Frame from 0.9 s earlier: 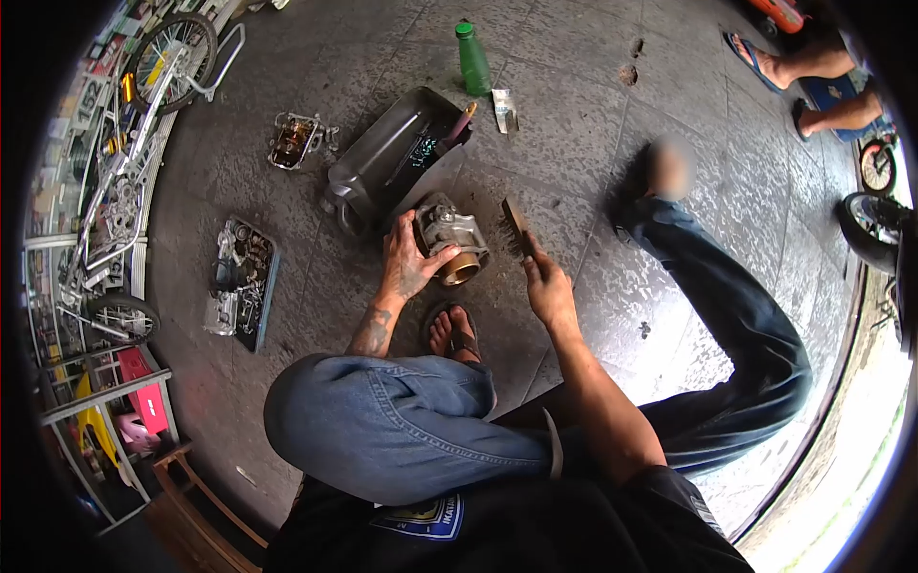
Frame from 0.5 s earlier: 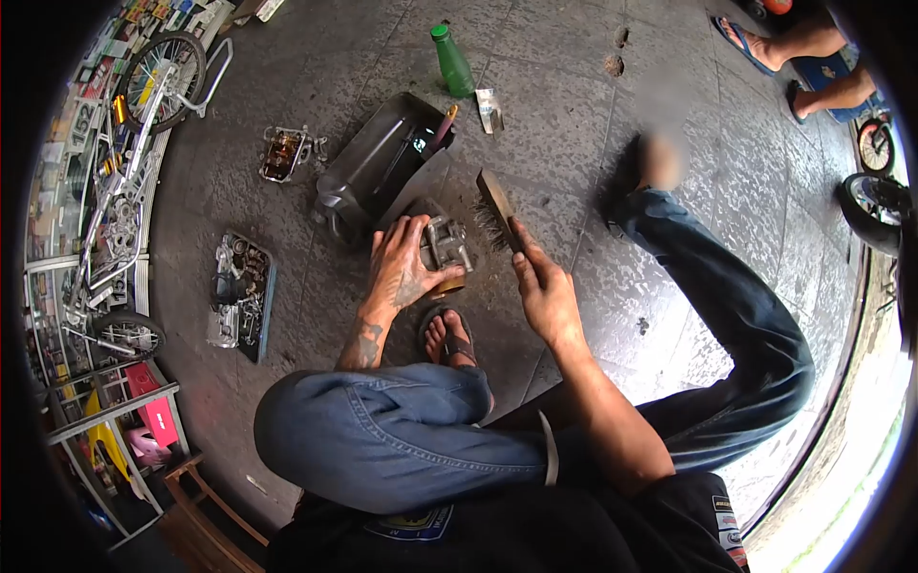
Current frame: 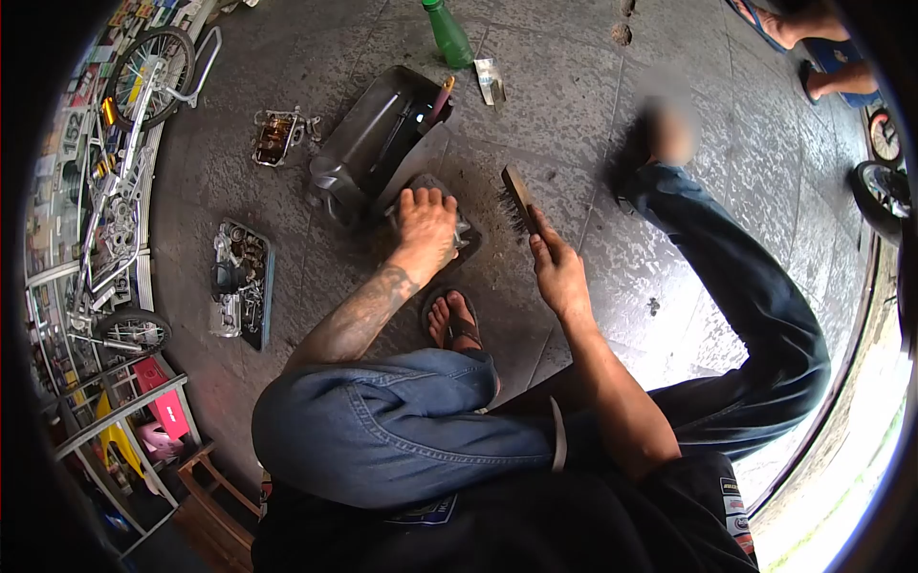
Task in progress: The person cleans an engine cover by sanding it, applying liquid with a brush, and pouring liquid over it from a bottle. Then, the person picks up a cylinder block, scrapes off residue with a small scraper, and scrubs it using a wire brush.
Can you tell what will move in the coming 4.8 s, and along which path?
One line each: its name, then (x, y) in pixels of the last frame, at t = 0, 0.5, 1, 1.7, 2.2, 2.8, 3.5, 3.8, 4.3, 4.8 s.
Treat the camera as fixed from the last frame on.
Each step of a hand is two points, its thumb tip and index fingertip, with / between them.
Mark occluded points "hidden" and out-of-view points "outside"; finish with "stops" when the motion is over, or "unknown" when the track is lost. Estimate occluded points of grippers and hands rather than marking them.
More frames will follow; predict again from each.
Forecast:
metal cylinder block: (448, 229) (467, 222) (443, 240) (445, 236) (428, 228) (421, 230) (423, 228) (424, 230) (445, 227) (441, 228)
wooden-handled wire brush: (521, 201) (534, 211) (505, 236) (465, 192) (475, 213) (438, 175) (446, 214) (436, 198) (470, 189) (461, 204)
left hand: (451, 253)/(445, 203) (485, 226)/(477, 195) (399, 214)/(402, 204) (404, 222)/(406, 204) (380, 213)/(391, 205) (384, 209)/(399, 211) (381, 211)/(393, 204) (383, 211)/(392, 206) (408, 200)/(411, 195) (407, 201)/(409, 195)
right hand: (537, 236)/(537, 210) (543, 244)/(545, 219) (515, 274)/(528, 248) (488, 226)/(482, 197) (489, 250)/(486, 224) (452, 215)/(453, 180) (475, 258)/(466, 220) (461, 247)/(452, 209) (485, 234)/(484, 200) (480, 258)/(474, 218)

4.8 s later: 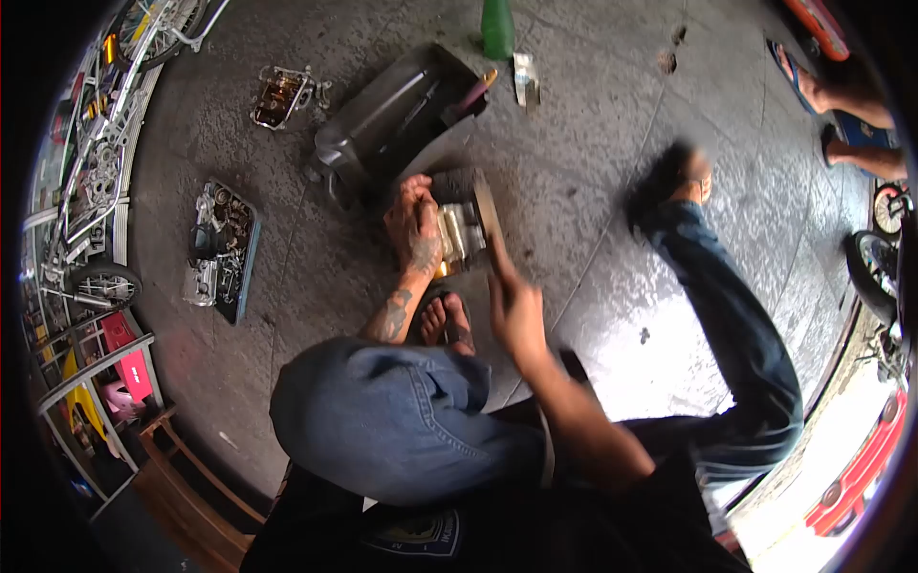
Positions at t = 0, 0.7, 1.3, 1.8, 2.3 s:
wooden-handled wire brush: (488, 215) (488, 213) (471, 169) (493, 245) (476, 190)
left hand: (425, 199)/(427, 191) (422, 193)/(424, 180) (420, 192)/(424, 173) stops
right hand: (498, 275)/(499, 233) (502, 268)/(502, 228) (481, 221)/(481, 188) (498, 295)/(504, 254) (481, 256)/(486, 217)

